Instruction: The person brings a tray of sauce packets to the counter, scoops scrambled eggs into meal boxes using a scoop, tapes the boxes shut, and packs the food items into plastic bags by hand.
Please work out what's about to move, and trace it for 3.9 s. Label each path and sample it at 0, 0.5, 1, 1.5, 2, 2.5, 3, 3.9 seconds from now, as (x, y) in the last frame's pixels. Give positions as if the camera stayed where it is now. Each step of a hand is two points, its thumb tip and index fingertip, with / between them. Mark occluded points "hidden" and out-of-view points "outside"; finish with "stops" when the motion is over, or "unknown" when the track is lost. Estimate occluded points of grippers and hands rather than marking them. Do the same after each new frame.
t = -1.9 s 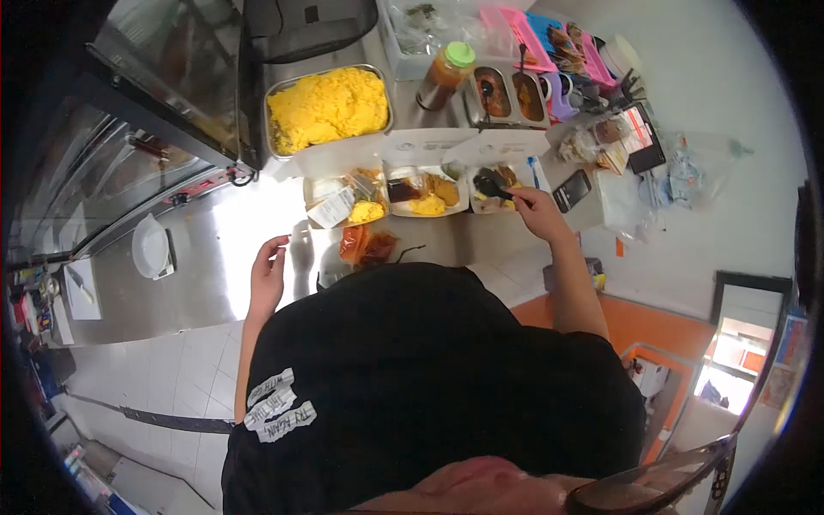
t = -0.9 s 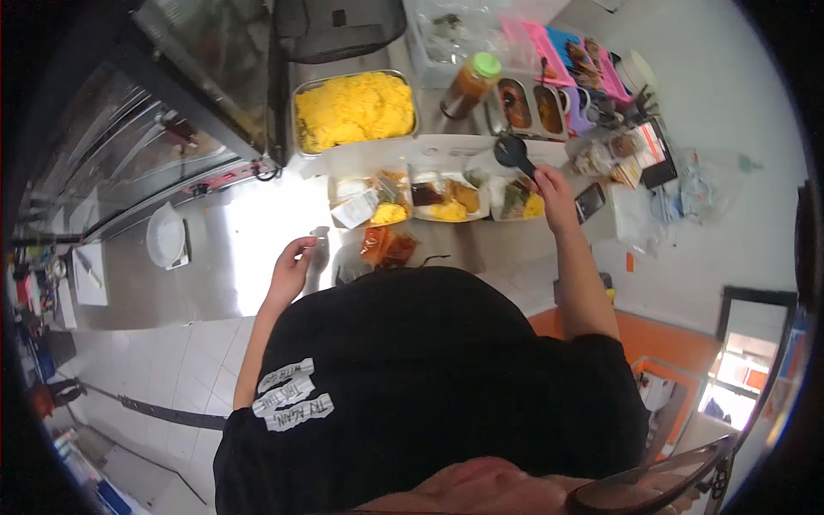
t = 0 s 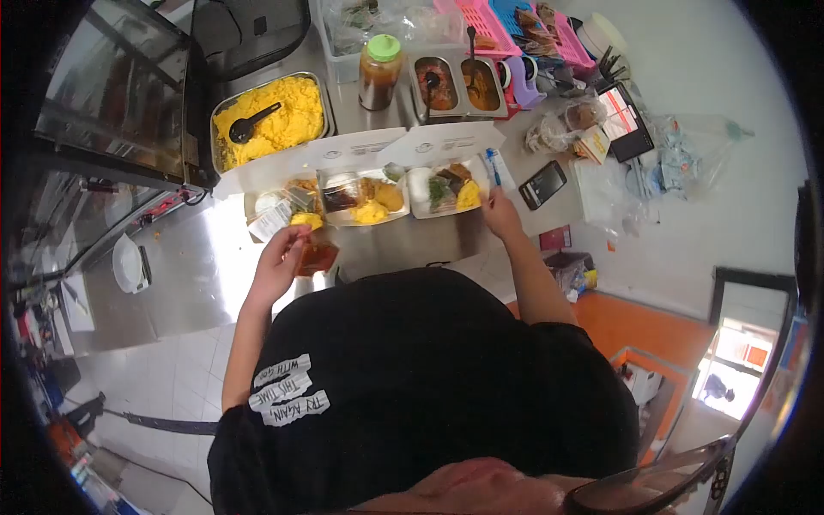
orange-lidded meal box: (445, 189) (507, 210) (482, 217) (480, 211) (493, 216) (500, 211) (475, 201) (471, 181)
left hand: (302, 242)/(307, 230) (484, 180)/(475, 173) (451, 226)/(437, 226) (453, 216)/(438, 227) (476, 227)/(462, 196) (489, 241)/(493, 204) (474, 231)/(460, 200) (476, 211)/(454, 185)
right hand: (485, 197)/(491, 200) (534, 200)/(536, 197) (502, 204)/(502, 199) (499, 191)/(496, 194) (502, 217)/(499, 188) (514, 226)/(498, 216) (516, 120)/(521, 112) (498, 121)/(491, 125)

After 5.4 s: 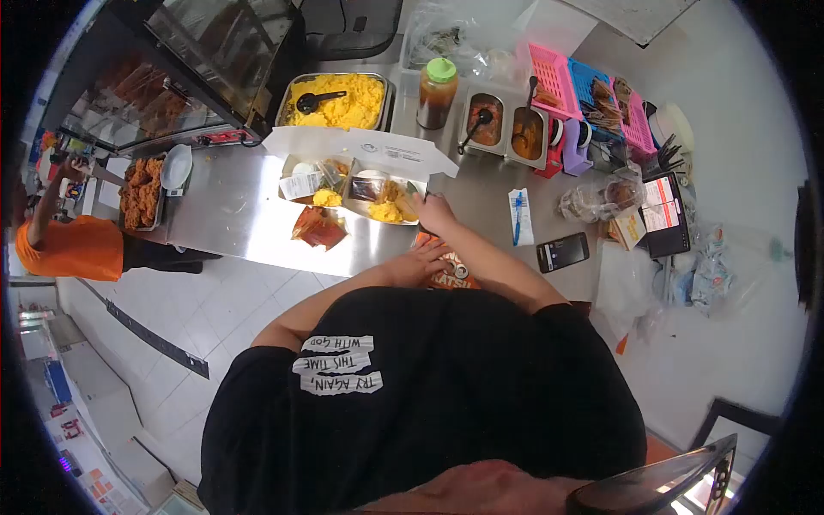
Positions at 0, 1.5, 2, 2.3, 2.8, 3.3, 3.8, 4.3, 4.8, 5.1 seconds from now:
orange-lidded meal box: (388, 197) (449, 232) (451, 227) (448, 231) (457, 240) (467, 226) (467, 213) (469, 199) (468, 207) (470, 219)
left hand: (432, 284)/(449, 269) (422, 199)/(413, 190) (417, 203)/(398, 218) (413, 204)/(399, 220) (434, 263)/(458, 222) (439, 254)/(456, 218) (447, 249)/(451, 212) (461, 235)/(453, 199) (457, 240)/(454, 201) (446, 251)/(456, 215)
right hand: (417, 196)/(425, 202) (482, 244)/(484, 247) (487, 227)/(482, 232) (487, 226)/(480, 232) (467, 263)/(465, 228) (492, 228)/(489, 209) (559, 153)/(550, 157) (539, 195)/(532, 198) (471, 236)/(472, 241) (522, 221)/(534, 215)

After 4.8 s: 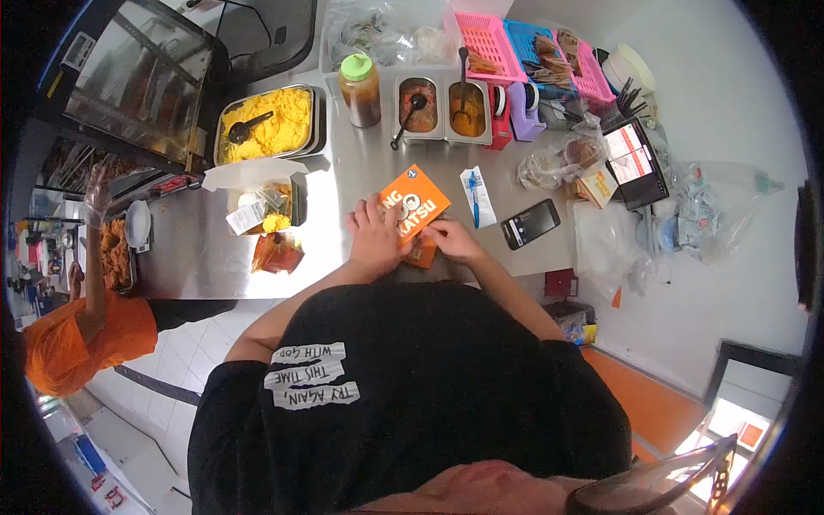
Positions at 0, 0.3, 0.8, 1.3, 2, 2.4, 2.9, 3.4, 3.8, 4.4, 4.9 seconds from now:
orange-lidded meal box: (411, 205) (414, 219) (409, 236) (411, 226) (435, 222) (425, 229) (396, 241) (409, 246) (405, 241) (399, 237) (407, 243)
white paper receipt: (478, 197) (475, 197) (495, 169) (404, 241) (408, 237) (406, 241) (400, 244) (425, 225) (426, 224) (430, 229) (430, 234)
left hand: (408, 240)/(396, 201) (398, 255)/(400, 216) (393, 241)/(390, 210) (401, 256)/(407, 224) (403, 255)/(403, 219) (392, 257)/(390, 219) (392, 260)/(383, 234) (392, 262)/(386, 253) (403, 262)/(415, 243) (412, 265)/(423, 241) (385, 249)/(357, 213)
right hand: (423, 232)/(426, 237) (478, 202)/(489, 193) (491, 181)/(498, 176) (484, 152)/(495, 150) (501, 148)/(498, 149) (477, 175)/(468, 182) (393, 250)/(402, 245) (425, 237)/(448, 224) (422, 239)/(434, 222) (428, 233)/(442, 217) (441, 234)/(435, 240)

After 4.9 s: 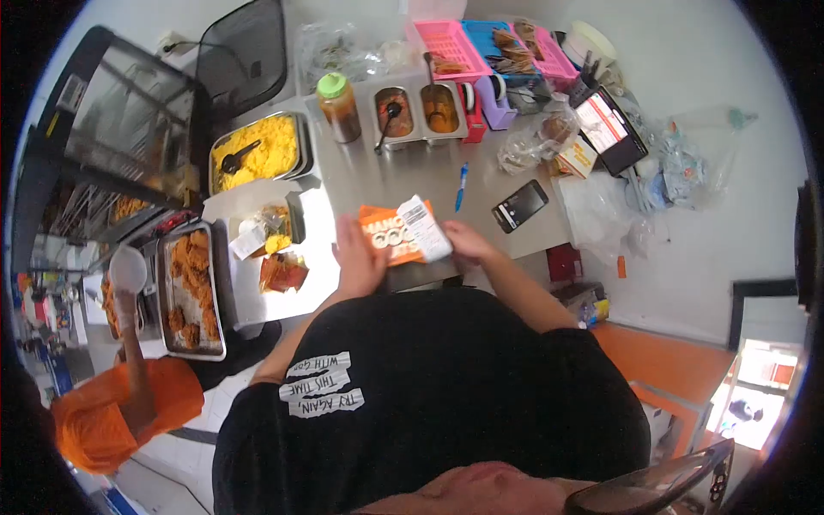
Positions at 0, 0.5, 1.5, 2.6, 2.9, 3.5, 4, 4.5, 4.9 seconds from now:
orange-lidded meal box: (402, 234) (397, 236) (501, 201) (533, 203) stops
white paper receipt: (424, 228) (413, 233) (479, 188) stops
clear plastic bag: hidden (602, 211) (623, 204) (669, 188) (666, 197) (672, 199) (681, 213) (655, 228) (634, 106)
left hand: (383, 249)/(352, 217) (371, 229)/(372, 248) (501, 191)/(480, 176) (654, 179)/(646, 174) (648, 164)/(660, 168) (624, 158)/(632, 174) (652, 184)/(658, 195) (667, 211)/(662, 221) (639, 104)/(640, 107)
right hand: (435, 228)/(430, 235) (587, 237)/(587, 237) (641, 199)/(640, 197) (707, 225)/(684, 178) (675, 192)/(673, 183) (713, 206)/(708, 187) (701, 213)/(690, 203) (654, 221)/(651, 219) (697, 234)/(694, 239)

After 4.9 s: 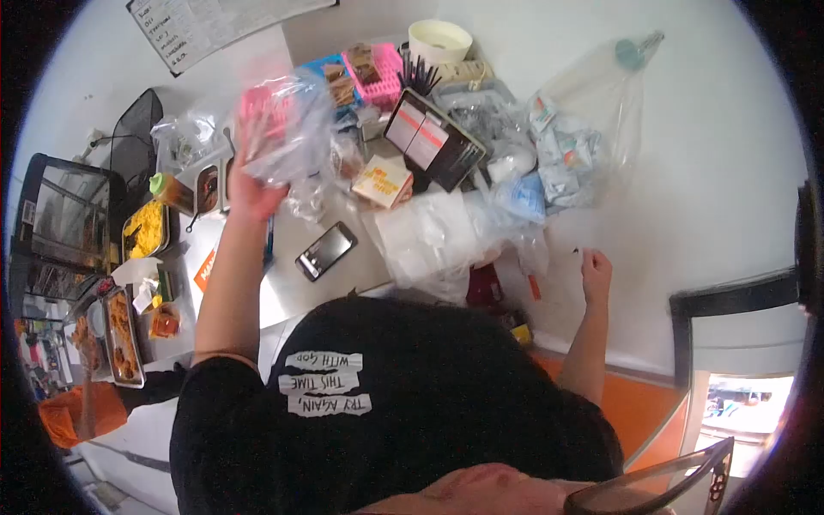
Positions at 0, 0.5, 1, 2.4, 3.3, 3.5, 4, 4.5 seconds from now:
clear plastic bag: (288, 129) (457, 232) (446, 253) (442, 239) (453, 235) (454, 226) (451, 247) (450, 251)
left hand: (261, 132)/(286, 128) (408, 208)/(398, 230) (431, 239)/(427, 230) (387, 207)/(396, 214) (394, 210)/(377, 198) (396, 194)/(395, 203) (421, 218)/(417, 209) (446, 225)/(457, 207)
right hand: (582, 242)/(579, 250) (505, 228)/(506, 235) (471, 245)/(478, 241) (496, 239)/(495, 247) (521, 240)/(516, 249) (507, 247)/(508, 252) (494, 245)/(494, 238) (472, 232)/(479, 231)

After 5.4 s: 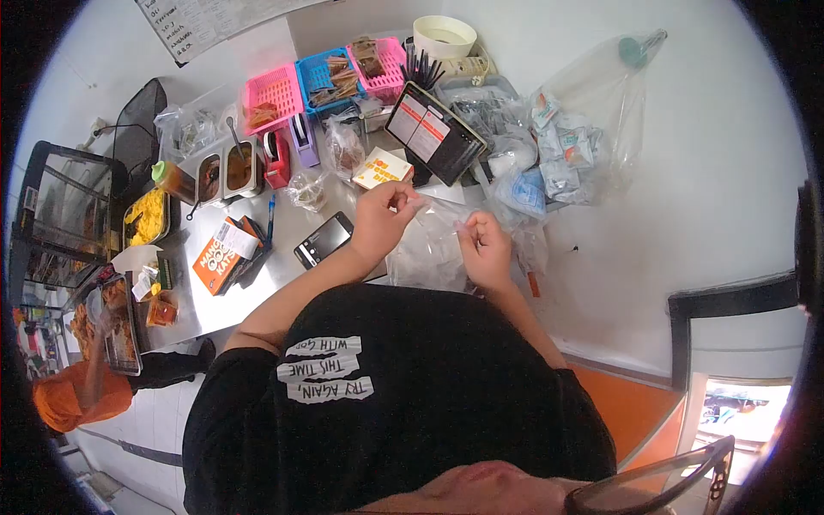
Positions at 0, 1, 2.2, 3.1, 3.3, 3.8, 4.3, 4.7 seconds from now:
clear plastic bag: (431, 242) (443, 268) (665, 242) (489, 255) (482, 225) (503, 261) (481, 311) (444, 250)
left hand: (420, 202)/(411, 200) (435, 255)/(438, 244) (603, 162)/(608, 148) (434, 225)/(437, 217) (453, 173)/(453, 172) (491, 196)/(478, 186) (436, 288)/(440, 286) (384, 200)/(391, 205)
right hand: (460, 228)/(467, 225) (449, 262)/(457, 256) (706, 323)/(713, 311) (537, 283)/(538, 297) (555, 257)/(557, 278) (577, 289)/(585, 302) (511, 356)/(513, 356) (499, 307)/(508, 307)

